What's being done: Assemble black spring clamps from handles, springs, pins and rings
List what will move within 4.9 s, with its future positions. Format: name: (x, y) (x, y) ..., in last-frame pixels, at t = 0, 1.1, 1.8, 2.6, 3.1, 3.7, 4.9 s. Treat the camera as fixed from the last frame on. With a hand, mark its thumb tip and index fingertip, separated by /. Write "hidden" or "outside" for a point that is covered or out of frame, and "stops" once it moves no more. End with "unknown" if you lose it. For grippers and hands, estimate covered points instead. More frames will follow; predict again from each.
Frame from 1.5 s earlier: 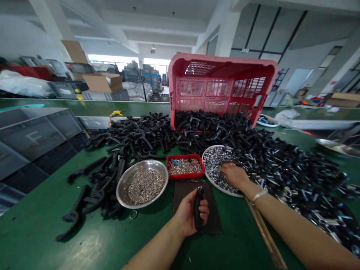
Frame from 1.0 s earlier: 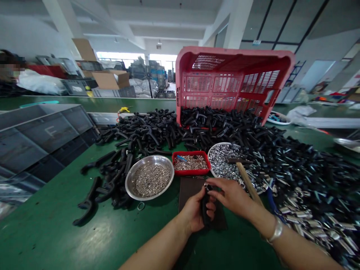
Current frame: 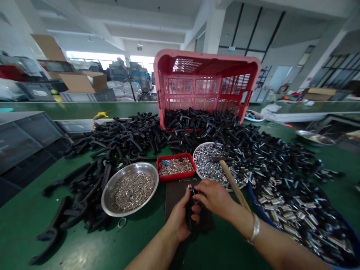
black plastic clamp handle: (190, 209) (185, 210) (186, 208) (182, 207) (183, 209) (189, 204) (187, 202)
silver coil spring: (191, 187) (189, 187) (186, 183) (185, 185) (186, 184) hidden (202, 200)
adjusting bolt with black knob: hidden (198, 193) (194, 192) (191, 189) (190, 192) (194, 204) (194, 204)
left hand: (192, 189)/(197, 196) (187, 189)/(194, 198) (192, 190)/(191, 194) (190, 187)/(189, 190) (192, 189)/(190, 191) (199, 218)/(191, 199) (189, 180)/(192, 177)
right hand: (195, 198)/(195, 194) (203, 201)/(198, 192) (199, 195)/(197, 189) (194, 189)/(195, 191) (193, 189)/(198, 197) (199, 197)/(197, 199) (236, 195)/(236, 186)

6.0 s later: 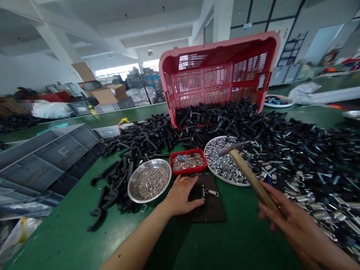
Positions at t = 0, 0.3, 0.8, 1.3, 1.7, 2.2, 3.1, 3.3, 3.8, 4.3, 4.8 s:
black plastic clamp handle: (197, 192) (196, 192) (196, 191) (204, 188) (207, 195) (210, 199) (217, 199) (210, 195) (204, 201) (198, 199) (191, 187)
black plastic clamp handle: hidden hidden hidden hidden hidden (112, 199) (199, 178) (199, 178) (198, 177) (195, 177) (193, 173)
wooden-handled hammer: (253, 180) (227, 200) (241, 193) (260, 181) stops
silver coil spring: (213, 193) (213, 193) (213, 193) (212, 185) (212, 179) (217, 180) (224, 185) (218, 181) (210, 183) (201, 179) (198, 181)
adjusting bolt with black knob: (204, 195) (204, 195) (204, 195) (213, 186) (215, 189) (218, 193) hidden hidden hidden hidden (195, 192)
left hand: (204, 201)/(202, 180) (204, 207)/(199, 186) (204, 206)/(197, 185) (220, 199)/(203, 177) (120, 185)/(128, 179) (113, 195)/(123, 189) (202, 174)/(206, 178) (203, 177)/(208, 181) (200, 176)/(206, 186) (198, 176)/(200, 179) (209, 199)/(193, 168)
right hand: (261, 206)/(257, 181) (262, 236)/(245, 208) (258, 221)/(252, 194) unknown

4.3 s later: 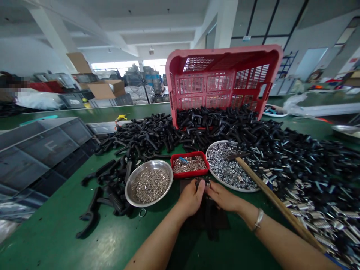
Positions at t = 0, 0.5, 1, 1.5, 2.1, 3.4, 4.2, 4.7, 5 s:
black plastic clamp handle: (208, 206) (199, 193) (196, 196) (196, 196) (196, 196) (201, 205) (201, 198) (201, 205) (199, 206)
silver coil spring: (209, 184) (207, 187) (207, 187) (207, 187) (207, 187) (207, 187) (213, 191) (207, 188) (206, 187)
left hand: (203, 181)/(203, 184) (214, 205)/(196, 172) (209, 199)/(197, 171) (200, 164)/(200, 165) (197, 186)/(197, 186) (209, 213)/(201, 188) (209, 188)/(199, 193) (200, 187)/(192, 186) (196, 184)/(191, 178)
right hand: (201, 188)/(200, 191) (204, 166)/(204, 171) (197, 162)/(198, 163) (202, 162)/(200, 163) (217, 181)/(215, 182) (227, 193)/(218, 185) (216, 191)/(212, 188) (211, 186)/(211, 187) (200, 167)/(199, 168)

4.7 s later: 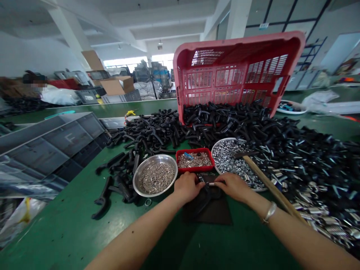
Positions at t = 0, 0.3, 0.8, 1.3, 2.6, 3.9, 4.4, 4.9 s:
black plastic clamp handle: (201, 178) (197, 177) (197, 178) (195, 178) (191, 187) (191, 187) (201, 179) (202, 179)
small blue-handled pick tool: (187, 156) (187, 156) (189, 154) (220, 173) (199, 151) (188, 157) stops
left hand: (204, 183)/(197, 181) (201, 180)/(196, 173) (200, 180)/(196, 174) (200, 180)/(196, 174) (166, 184)/(165, 181) (164, 169)/(165, 169) (198, 181)/(199, 181) (200, 182)/(199, 183)
right hand: (215, 182)/(216, 184) (205, 163)/(205, 164) (189, 156)/(190, 152) (212, 176)/(216, 174) (199, 155)/(201, 154) (178, 170)/(180, 170) (216, 179)/(211, 174) (218, 182)/(213, 176)

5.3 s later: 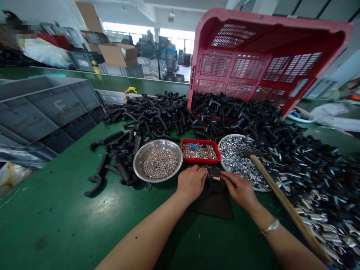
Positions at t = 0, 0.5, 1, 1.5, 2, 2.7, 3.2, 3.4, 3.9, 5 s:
black plastic clamp handle: (207, 172) (206, 172) (203, 175) (197, 178) (197, 178) (197, 178) (203, 177) (201, 177) (200, 177) (208, 183)
left hand: (206, 174)/(204, 175) (206, 174)/(204, 175) (212, 177)/(208, 179) (197, 162)/(196, 164) (165, 158)/(167, 157) (204, 171)/(208, 169) (202, 177)/(203, 175) (201, 178)/(203, 175) (200, 177)/(200, 176) (209, 186)/(208, 186)
right hand: (226, 178)/(220, 172) (226, 183)/(216, 175) (213, 176)/(209, 174) (211, 170)/(210, 172) (212, 178)/(211, 179) (218, 185)/(209, 183) (213, 180)/(211, 180) (211, 178)/(210, 179) (209, 177)/(209, 178) (228, 197)/(226, 199)

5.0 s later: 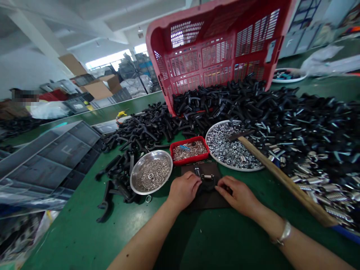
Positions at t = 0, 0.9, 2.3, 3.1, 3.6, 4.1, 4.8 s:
black plastic clamp handle: (205, 188) (205, 186) (208, 185) (205, 186) (201, 186) (202, 185) (192, 182)
black plastic clamp handle: (197, 179) (184, 179) (183, 180) (183, 178) (183, 177) (184, 175) (177, 175)
wooden-handled hammer: (273, 170) (273, 170) (250, 187) (250, 194) (231, 197) (237, 187) (261, 180)
silver coil spring: (208, 177) (208, 177) (208, 177) (208, 177) (208, 177) (208, 177) (194, 171)
left hand: (199, 182)/(200, 181) (199, 184)/(201, 183) (200, 195)/(204, 181) (199, 194)/(201, 180) (198, 196)/(193, 189) (197, 196)/(191, 189) (190, 189)/(185, 182)
right hand: (218, 187)/(219, 189) (219, 188)/(220, 191) (291, 223)/(273, 195) (281, 232)/(267, 203) (275, 231)/(254, 209) (276, 229)/(256, 203) (278, 217)/(275, 191)

